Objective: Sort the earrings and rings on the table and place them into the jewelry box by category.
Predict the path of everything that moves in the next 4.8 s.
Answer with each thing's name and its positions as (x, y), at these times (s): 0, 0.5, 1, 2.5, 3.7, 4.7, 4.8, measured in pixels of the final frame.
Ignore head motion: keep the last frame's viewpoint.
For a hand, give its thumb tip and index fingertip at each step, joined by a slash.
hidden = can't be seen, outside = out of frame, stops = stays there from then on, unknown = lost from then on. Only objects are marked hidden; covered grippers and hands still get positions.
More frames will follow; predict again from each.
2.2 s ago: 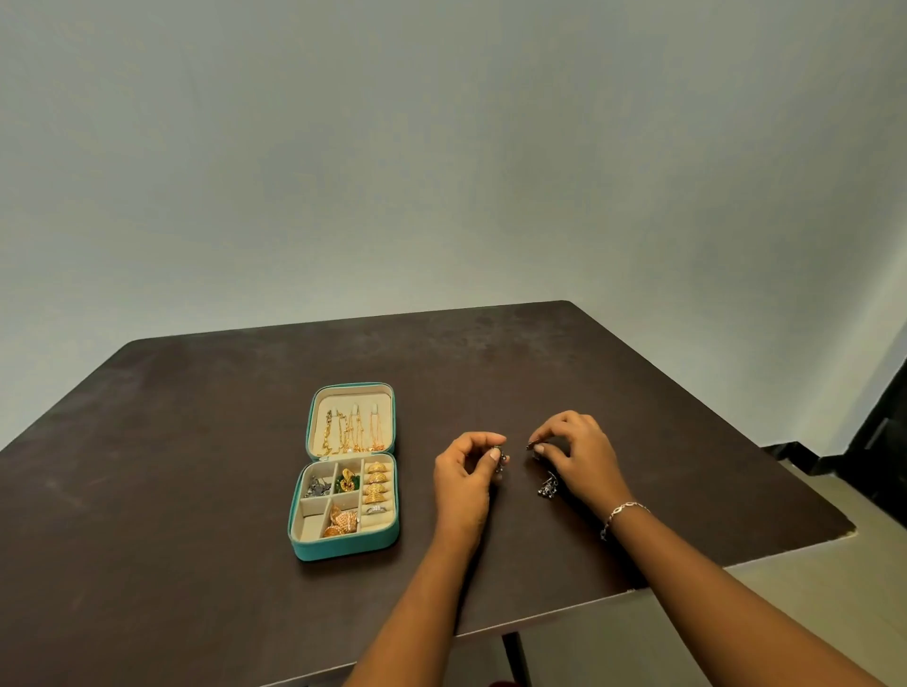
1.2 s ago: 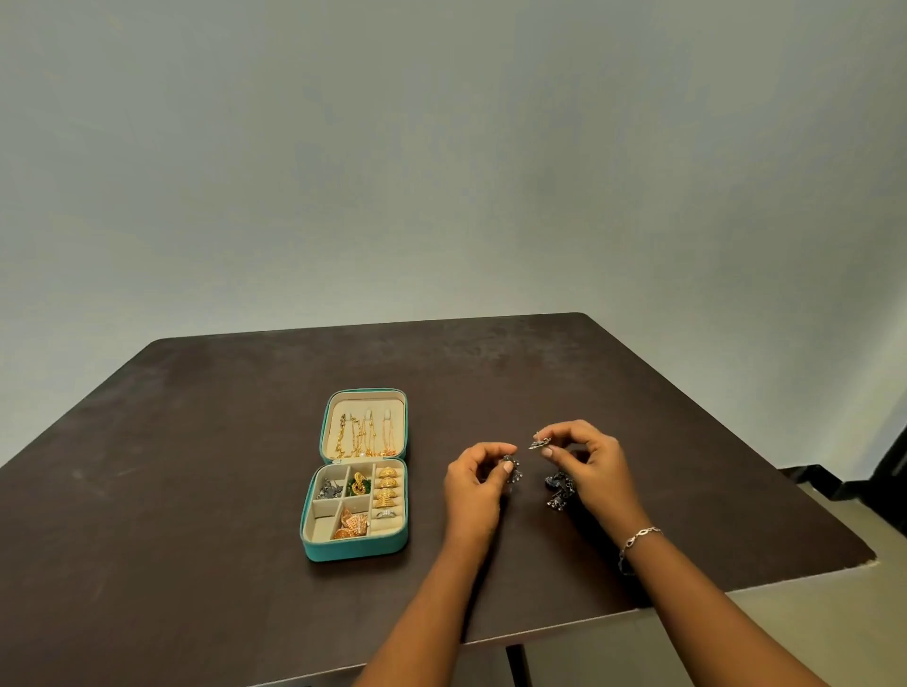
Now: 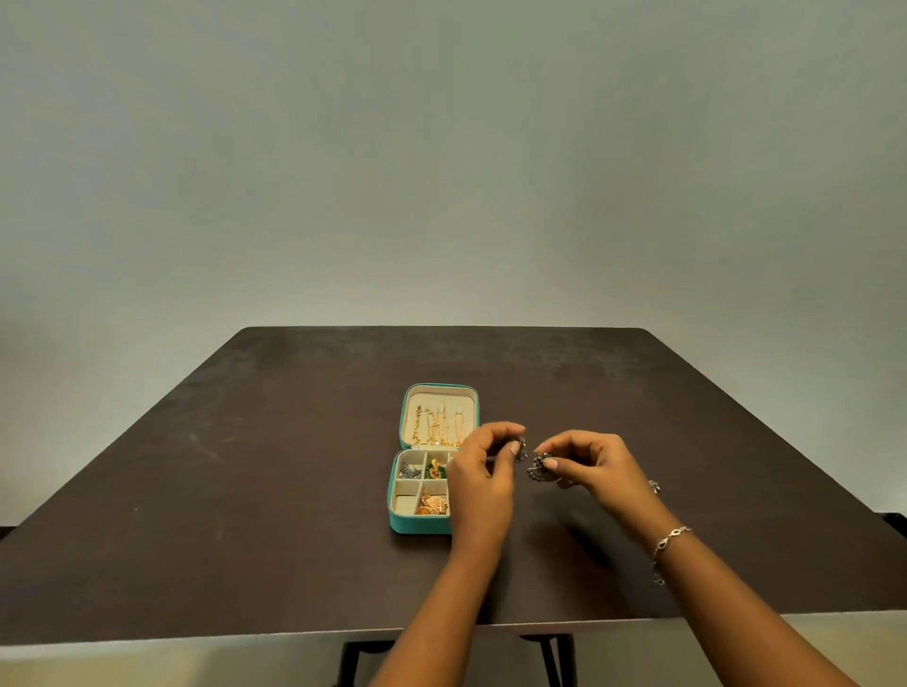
small silver earring: (522, 449) (379, 472) (382, 481) (390, 462) hidden hidden hidden
small silver earring: (540, 469) (409, 472) (396, 487) (398, 501) hidden hidden hidden
left hand: (512, 444)/(527, 428) (368, 467)/(373, 451) (371, 474)/(379, 460) (382, 470)/(370, 438) (372, 480)/(389, 464) (578, 499)/(581, 488) (587, 496)/(592, 481)
right hand: (542, 462)/(534, 455) (419, 471)/(414, 464) (399, 479)/(391, 475) (389, 464)/(378, 456) (414, 488)/(404, 494) (643, 494)/(633, 486) (642, 495)/(629, 485)

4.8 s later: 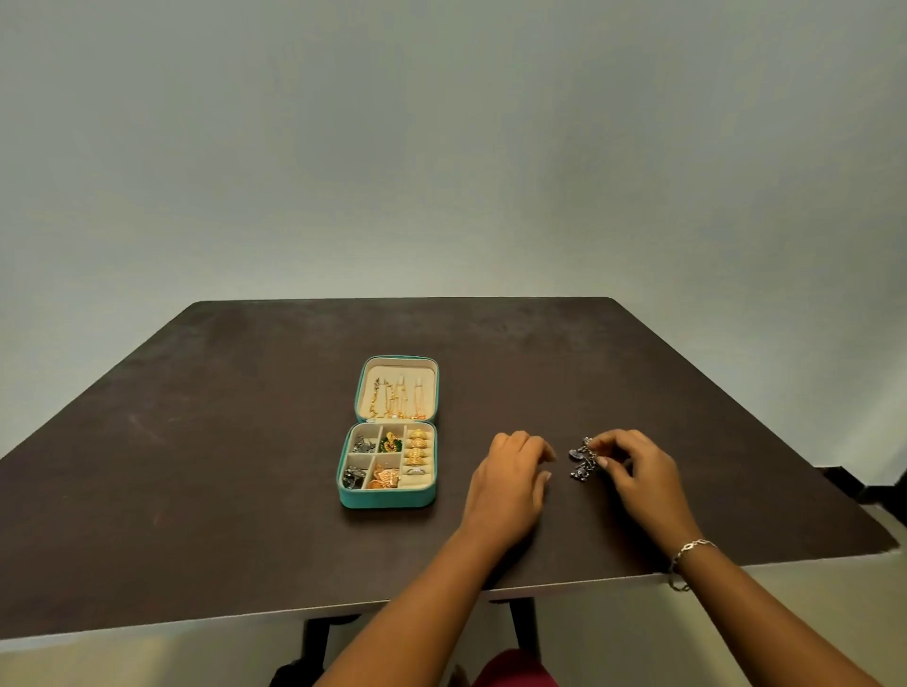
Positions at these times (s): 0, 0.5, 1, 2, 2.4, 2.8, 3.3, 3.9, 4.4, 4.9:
long silver dangle earring: (578, 453) (580, 448) (581, 443) (533, 442) (537, 431) (541, 418) (545, 400) (535, 406) (514, 410) (464, 409)
long silver dangle earring: (587, 465) (585, 468) (587, 462) (592, 438) (597, 414) (599, 418) (598, 405) (592, 408) (580, 416) (524, 416)
left hand: (545, 462)/(550, 448) (563, 445)/(583, 445) (562, 445)/(571, 435) (526, 425)/(533, 413) (534, 407)/(541, 397) (547, 387)/(557, 380) (531, 380)/(550, 364) (536, 390)/(544, 368) (513, 391)/(525, 370) (470, 391)/(480, 367)
right hand: (600, 460)/(587, 451) (586, 466)/(580, 448) (595, 455)/(602, 454) (602, 411)/(601, 404) (611, 380)/(604, 376) (607, 386)/(592, 379) (613, 380)/(589, 369) (609, 382)/(585, 369) (591, 390)/(567, 378) (527, 400)/(514, 382)

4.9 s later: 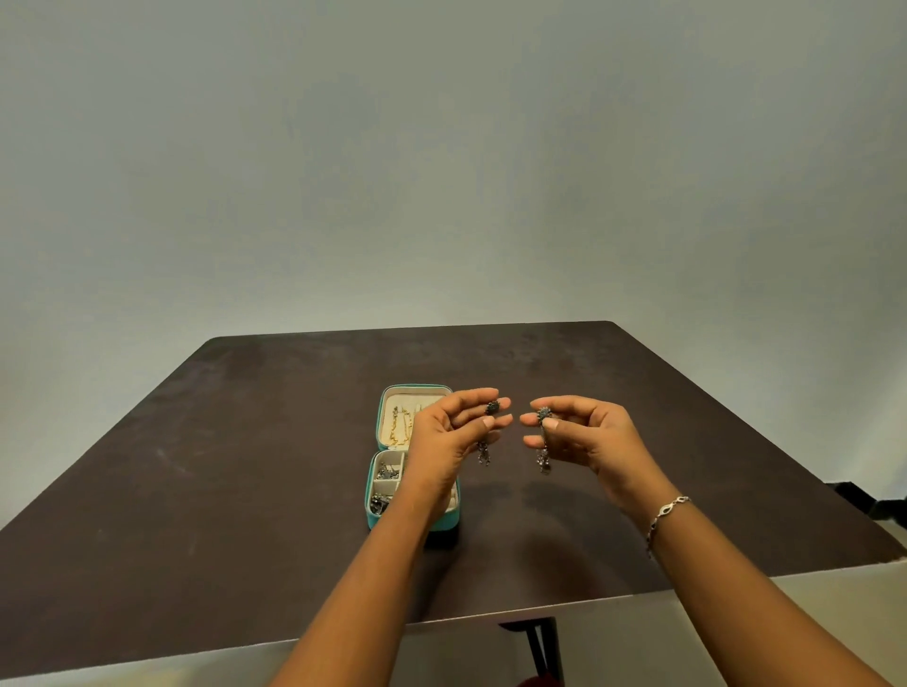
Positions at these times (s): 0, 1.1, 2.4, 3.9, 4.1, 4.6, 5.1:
long silver dangle earring: (486, 433) (342, 443) (375, 419) hidden hidden hidden hidden
long silver dangle earring: (543, 438) (388, 434) hidden hidden hidden hidden hidden
left hand: (490, 416)/(499, 393) (346, 423)/(353, 406) (374, 421)/(376, 406) (366, 453)/(378, 428) (350, 465)/(375, 436) (365, 440)/(366, 427) (366, 414)/(394, 429)
right hand: (544, 423)/(530, 406) (390, 425)/(380, 414) (411, 425)/(404, 425) (478, 482)/(441, 462) (469, 504)/(438, 473) (465, 445)/(461, 423) (467, 422)/(452, 424)

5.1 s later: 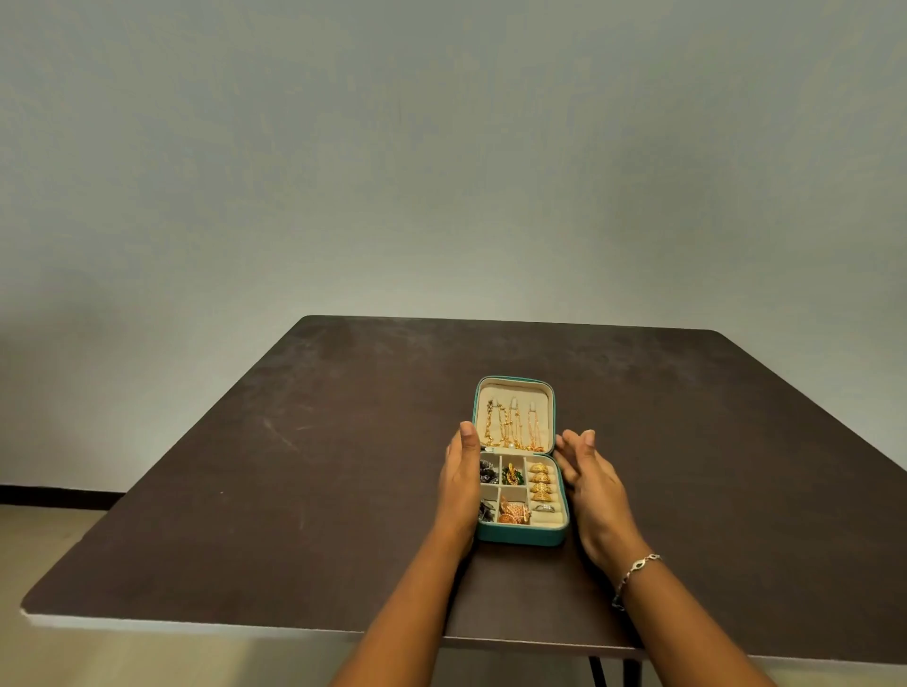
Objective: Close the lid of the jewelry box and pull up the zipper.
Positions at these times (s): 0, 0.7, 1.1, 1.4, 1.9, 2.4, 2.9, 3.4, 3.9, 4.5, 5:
left hand: (477, 413)/(493, 429) (473, 424)/(485, 424) (465, 420)/(479, 432) (466, 419)/(482, 429) (461, 421)/(481, 431) (469, 422)/(482, 426) (476, 429)/(480, 431) (470, 436)/(472, 425) (470, 445)/(472, 424) (462, 420)/(472, 411) (454, 422)/(494, 432)
right hand: (577, 432)/(554, 431) (588, 428)/(550, 432) (600, 433)/(555, 441) (596, 432)/(553, 437) (587, 438)/(554, 441) (526, 504)/(546, 439) (520, 508)/(544, 431) (537, 491)/(549, 434) (531, 466)/(553, 435) (561, 429)/(547, 417) (563, 448)/(537, 439)

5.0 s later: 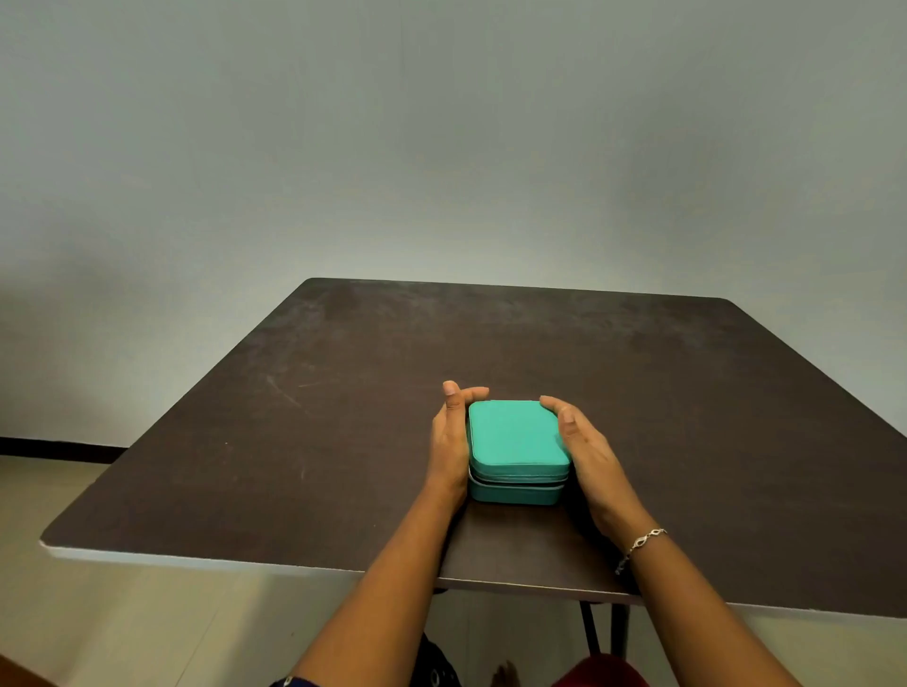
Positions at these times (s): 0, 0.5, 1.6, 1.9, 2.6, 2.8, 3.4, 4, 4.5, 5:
left hand: (451, 380)/(492, 392) (455, 381)/(493, 390) (470, 415)/(489, 412) (469, 418)/(492, 413) (474, 413)/(478, 413) (470, 413)/(495, 412) (482, 416)/(499, 420) (462, 407)/(462, 405) (456, 409)/(456, 412) (456, 406)/(458, 415)
right hand: (559, 407)/(534, 399) (507, 470)/(545, 394) (515, 496)/(546, 396) (516, 497)/(545, 398) (515, 497)/(544, 397) (515, 497)/(544, 397) (516, 496)/(538, 402) (513, 496)/(542, 399) (521, 488)/(535, 401) (513, 501)/(538, 396)

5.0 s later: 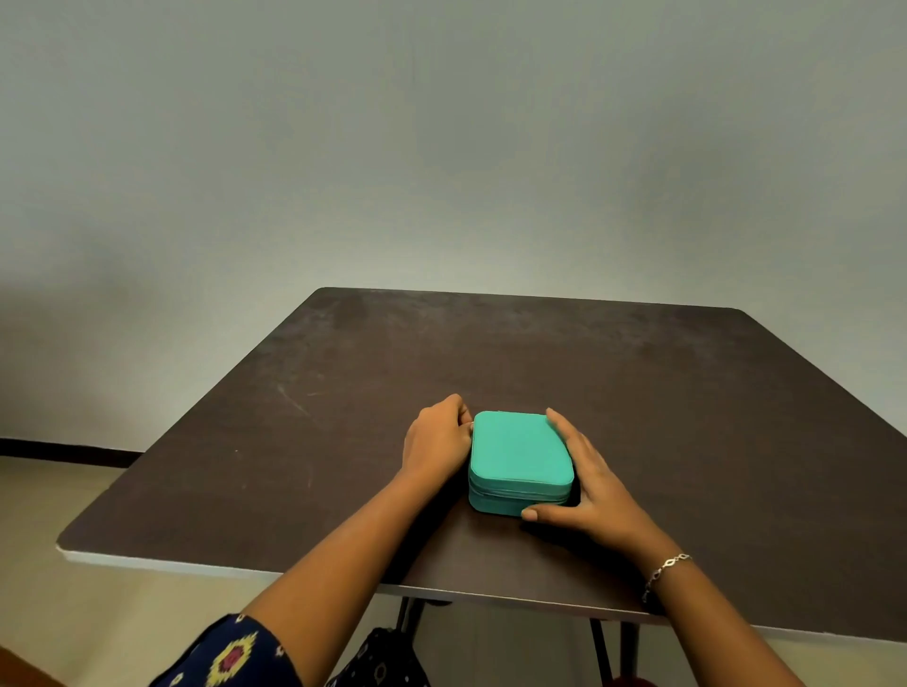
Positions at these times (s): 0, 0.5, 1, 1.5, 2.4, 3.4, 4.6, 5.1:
left hand: (462, 416)/(465, 424) (460, 425)/(461, 431) (449, 458)/(450, 462) (460, 492)/(463, 495) (498, 496)/(466, 404) (499, 499)/(482, 406) (501, 500)/(490, 413) (503, 500)/(488, 411)
right hand: (518, 513)/(544, 407) (519, 506)/(541, 412) (518, 506)/(541, 410) (517, 506)/(540, 410) (553, 518)/(572, 479) (493, 502)/(495, 517) (480, 532)/(504, 531) (489, 530)/(503, 535)

